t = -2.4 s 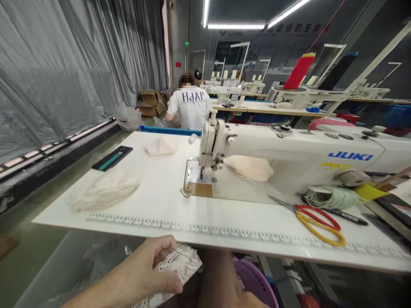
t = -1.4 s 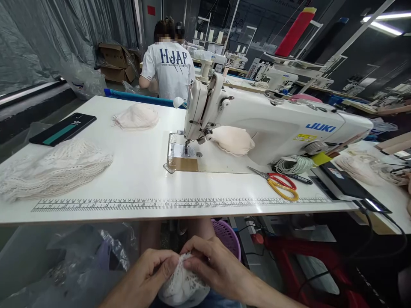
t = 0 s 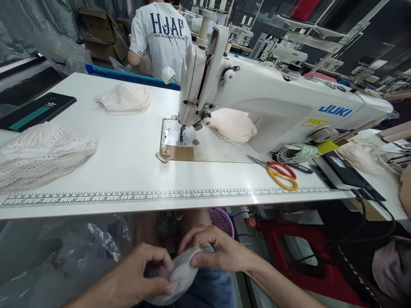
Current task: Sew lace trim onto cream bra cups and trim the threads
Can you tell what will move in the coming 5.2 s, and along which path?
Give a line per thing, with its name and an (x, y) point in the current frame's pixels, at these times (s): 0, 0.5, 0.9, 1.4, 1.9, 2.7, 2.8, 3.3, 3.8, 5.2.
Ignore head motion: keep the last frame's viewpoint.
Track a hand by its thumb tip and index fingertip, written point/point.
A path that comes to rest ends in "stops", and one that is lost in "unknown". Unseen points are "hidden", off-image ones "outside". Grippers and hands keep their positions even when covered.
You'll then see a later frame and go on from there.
cream lace bra cup: (177, 276) (182, 271) (182, 274) (179, 277) (182, 274) (183, 277) (182, 280) (182, 284) (177, 286) (177, 283)
left hand: (171, 288)/(166, 282) (177, 285)/(176, 286) (175, 278)/(175, 286) (167, 281)/(172, 297) (166, 298)/(171, 297) (176, 292)/(164, 299) (175, 295)/(163, 303) (184, 292)/(176, 303) (173, 298)/(172, 305) (178, 291)/(169, 293)
right hand: (191, 268)/(198, 268) (191, 265)/(195, 259) (190, 271)/(189, 266) (193, 268)/(193, 264) (190, 264)/(191, 262) (191, 269)/(192, 267) (190, 275)/(190, 271) (190, 296)/(186, 282) (187, 291)/(186, 281) (179, 289)/(178, 280)

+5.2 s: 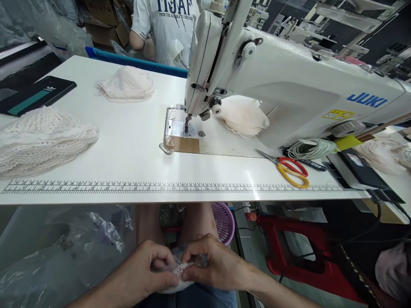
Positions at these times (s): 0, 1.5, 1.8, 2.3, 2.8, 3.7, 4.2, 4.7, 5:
cream lace bra cup: (179, 274) (173, 280) (175, 279) (174, 281) (174, 280) (185, 277) (203, 269) (220, 262) (194, 266)
left hand: (179, 282)/(171, 283) (166, 286)/(167, 295) (171, 292)/(166, 293) (169, 289)/(160, 295) unknown
right hand: (181, 280)/(180, 271) (180, 285)/(181, 274) (175, 286)/(178, 277) (179, 275)/(179, 277) (177, 285)/(175, 280) (188, 268)/(187, 269) (214, 281)/(210, 275) (303, 189)/(293, 186) (293, 175)/(287, 170)

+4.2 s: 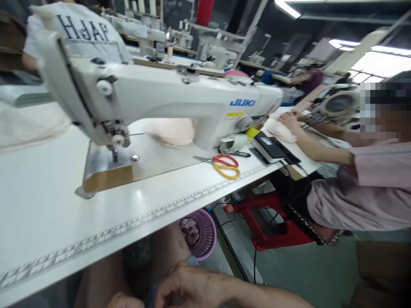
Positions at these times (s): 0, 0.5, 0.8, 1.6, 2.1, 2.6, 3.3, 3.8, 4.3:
cream lace bra cup: outside (171, 298) outside outside outside outside outside outside outside
red and yellow scissors: (222, 164) (222, 164) (219, 166) outside (177, 305) (180, 303) stops
right hand: outside (226, 185)/(221, 184) (225, 171)/(222, 167) outside/(170, 301) outside/(174, 297) outside/(178, 300) outside/(175, 297) outside/(180, 295) outside/(174, 293)

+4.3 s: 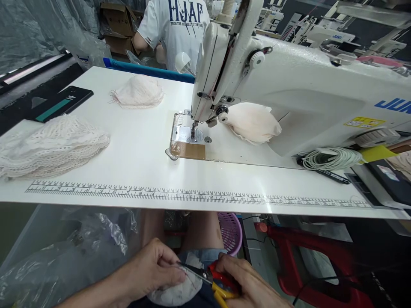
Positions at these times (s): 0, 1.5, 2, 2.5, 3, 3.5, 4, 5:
cream lace bra cup: (180, 282) (178, 286) (178, 281) (175, 284) (179, 281) (178, 281) (174, 289) (164, 283)
red and yellow scissors: (215, 282) (220, 285) (281, 247) (222, 284) (220, 282) (274, 199) (283, 180) (283, 180)
left hand: (191, 277)/(173, 284) (191, 278)/(181, 287) (187, 279)/(184, 281) (185, 283)/(179, 286) (189, 280)/(184, 287) (186, 276)/(182, 276) (188, 280)/(183, 287) (163, 283)/(157, 286)
right hand: (229, 307)/(214, 273) outside/(220, 281) (270, 249)/(268, 229) (238, 298)/(226, 280) (234, 293)/(224, 279) (277, 207)/(274, 194) outside/(188, 268) (166, 271)/(170, 271)

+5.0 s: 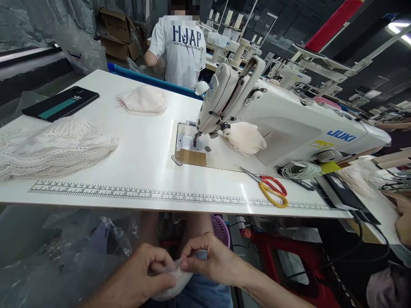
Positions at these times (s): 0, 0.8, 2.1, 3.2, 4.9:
cream lace bra cup: (175, 281) (168, 275) (143, 169) (76, 143) (76, 143)
left hand: (173, 281)/(167, 286) (157, 280)/(161, 283) unknown
right hand: (178, 267)/(179, 269) (179, 260)/(182, 260) (143, 124)/(153, 140) (119, 124)/(119, 127) (249, 171)/(243, 170)

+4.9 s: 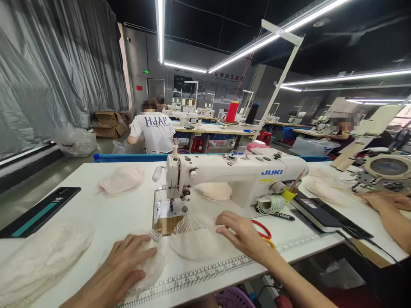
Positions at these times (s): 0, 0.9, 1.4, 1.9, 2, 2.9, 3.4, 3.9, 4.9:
cream lace piece: (149, 261) hidden hidden hidden hidden (144, 243) stops
cream lace piece: (193, 239) (193, 233) (205, 231) stops
sheer mesh cup lining: hidden hidden (215, 193) (224, 210) (235, 231) outside outside outside (207, 250)
right hand: (216, 229)/(214, 228) (207, 227)/(199, 221) (216, 189)/(214, 190) (247, 216)/(239, 218) (252, 232)/(248, 236) outside outside outside (220, 228)/(221, 234)

